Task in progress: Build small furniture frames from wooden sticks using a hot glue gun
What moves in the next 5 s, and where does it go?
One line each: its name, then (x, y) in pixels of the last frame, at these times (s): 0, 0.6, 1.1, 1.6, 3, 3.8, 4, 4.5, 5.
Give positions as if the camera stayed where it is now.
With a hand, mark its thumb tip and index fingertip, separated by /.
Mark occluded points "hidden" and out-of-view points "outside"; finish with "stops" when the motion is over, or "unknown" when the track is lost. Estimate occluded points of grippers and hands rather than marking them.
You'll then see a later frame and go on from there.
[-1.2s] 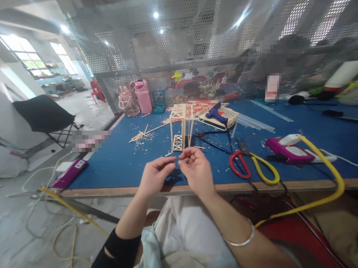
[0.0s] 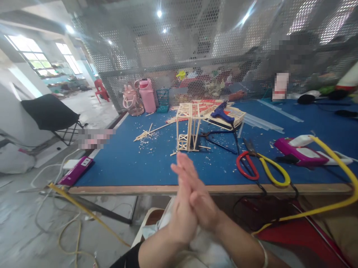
short wooden stick piece: (173, 154) (173, 154) (173, 154) (173, 154) (173, 154) (173, 152) (165, 144) hidden hidden
left hand: (184, 183)/(182, 159) (177, 139)/(174, 124) (174, 135)/(176, 131) (179, 146)/(180, 142) (187, 144)/(186, 139) (171, 151)/(168, 153) (163, 142)/(165, 141) (184, 145)/(183, 142) (182, 152)/(181, 149)
right hand: (190, 187)/(176, 159) (212, 133)/(212, 123) (191, 149)/(180, 141) (192, 147)/(181, 140) (201, 138)/(197, 141) (213, 130)/(205, 137) (208, 131)/(203, 139) (189, 144)/(182, 139) (201, 137)/(193, 137)

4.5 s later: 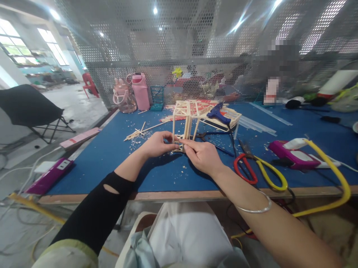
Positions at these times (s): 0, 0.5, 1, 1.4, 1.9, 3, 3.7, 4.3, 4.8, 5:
wooden stick bench frame: (185, 131) (184, 133) (189, 132) (177, 136) (171, 131) (178, 128) stops
short wooden stick piece: hidden hidden hidden hidden hidden hidden (159, 144) (178, 128) (195, 115) (178, 123)
left hand: (180, 147)/(178, 143) (176, 154)/(176, 151) (164, 136)/(161, 136) (157, 134)/(151, 132) (154, 140)/(147, 119) (155, 149)/(156, 152) (160, 146)/(157, 150) (172, 156)/(173, 156) (153, 105)/(155, 101) (170, 123)/(172, 119)
right hand: (185, 146)/(177, 141) (199, 139)/(189, 138) (234, 120)/(219, 114) (214, 120)/(193, 123) (204, 114)/(184, 116) (190, 145)/(191, 147) (201, 143)/(201, 147) (174, 131)/(173, 138) (195, 113)/(197, 113) (179, 129)/(179, 123)

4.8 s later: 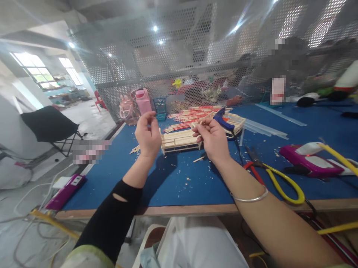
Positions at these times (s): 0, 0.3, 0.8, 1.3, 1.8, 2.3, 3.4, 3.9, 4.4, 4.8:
red and yellow handled scissors: (268, 175) (268, 175) (268, 175) (268, 175) (271, 180) (252, 256) (241, 253) (241, 246) (211, 176) (212, 179)
short wooden stick piece: (195, 127) (179, 136) (176, 142) (186, 181) (183, 179) (203, 186) (216, 215) (207, 201) (189, 163) (188, 164)
left hand: (154, 121)/(156, 116) (172, 136)/(173, 132) (177, 143)/(174, 147) (186, 182)/(187, 191) (180, 177)/(180, 192) (205, 187)/(201, 203) (213, 212)/(214, 227) (206, 201)/(205, 215) (188, 162)/(187, 174) (187, 163)/(185, 174)
right hand: (195, 125)/(197, 125) (180, 141)/(180, 135) (176, 147)/(177, 141) (227, 171)/(228, 174) (266, 179)/(271, 169) (228, 249)/(218, 216) (227, 259)/(220, 248) (224, 246)/(233, 255) (205, 185)/(213, 181) (212, 190)/(212, 180)

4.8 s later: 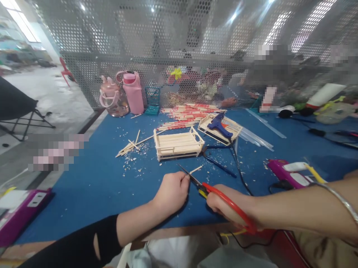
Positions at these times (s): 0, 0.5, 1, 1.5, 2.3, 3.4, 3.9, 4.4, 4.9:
wooden stick bench frame: (178, 144) (178, 144) (178, 144) (178, 144) (178, 144) (177, 150) (177, 151) (175, 152) (174, 150)
red and yellow handled scissors: (215, 197) (217, 195) (219, 193) (270, 196) (245, 191) stops
short wooden stick piece: (189, 176) (192, 179) (188, 176) (185, 174) (177, 171) (162, 148) (163, 150) (163, 150) (170, 149)
left hand: (187, 175)/(186, 189) (190, 177)/(191, 191) (186, 175)/(188, 189) (188, 177)/(187, 183) (179, 172)/(182, 173) (167, 157)/(156, 133) (166, 156)/(165, 143) (166, 156)/(165, 143) (166, 154)/(163, 139)
right hand: (217, 212)/(219, 202) (219, 209)/(221, 202) (215, 206)/(225, 203) (263, 187)/(286, 208) (178, 172)/(174, 173) (165, 149)/(163, 151) (166, 155)/(164, 155) (167, 154)/(161, 156) (169, 150)/(168, 152)

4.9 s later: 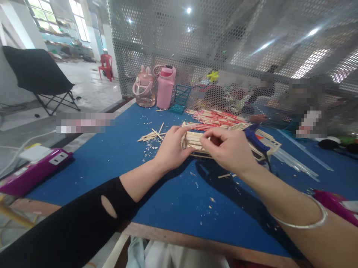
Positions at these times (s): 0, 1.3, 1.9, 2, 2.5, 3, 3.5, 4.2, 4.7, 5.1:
short wooden stick piece: (201, 139) (205, 144) (191, 140) (190, 139) (188, 138) (191, 139) (191, 140) stops
left hand: (192, 147)/(192, 130) (195, 152)/(182, 117) (189, 150)/(182, 122) (190, 152)/(184, 123) (192, 149)/(184, 122) (192, 147)/(184, 123) (193, 146)/(186, 123) (189, 148)/(192, 134) (185, 149)/(194, 136) (189, 146)/(193, 137)
right hand: (201, 141)/(198, 143) (208, 139)/(207, 138) (194, 141)/(192, 147) (194, 142)/(194, 146) (192, 142)/(188, 132) (193, 142)/(184, 132) (193, 144)/(183, 129) (192, 144)/(183, 127) (192, 143)/(184, 123) (192, 143)/(183, 121)

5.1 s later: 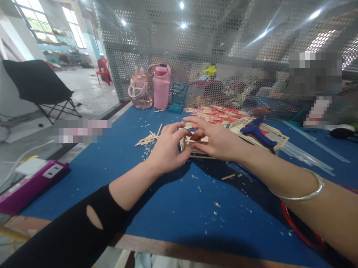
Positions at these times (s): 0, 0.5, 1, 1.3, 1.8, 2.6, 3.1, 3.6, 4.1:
wooden stick bench frame: (202, 144) (201, 145) (210, 148) (217, 150) (219, 150) (221, 152) (221, 152) (218, 151) (215, 150)
short wooden stick piece: (193, 141) (194, 142) (195, 142) (198, 147) (200, 145) (196, 145) (194, 144) hidden hidden
left hand: (188, 148)/(192, 138) (189, 146)/(191, 139) (190, 146)/(192, 140) (194, 150)/(194, 146) (192, 148)/(191, 145) (193, 148)/(192, 144) (195, 149)/(192, 135) (187, 134)/(176, 139) (187, 149)/(179, 154)
right hand: (191, 145)/(180, 122) (194, 145)/(180, 123) (196, 144)/(188, 115) (204, 152)/(194, 122) (209, 151)/(195, 134) (198, 148)/(189, 132) (196, 146)/(195, 153) (221, 129)/(220, 131) (219, 129)/(215, 130)

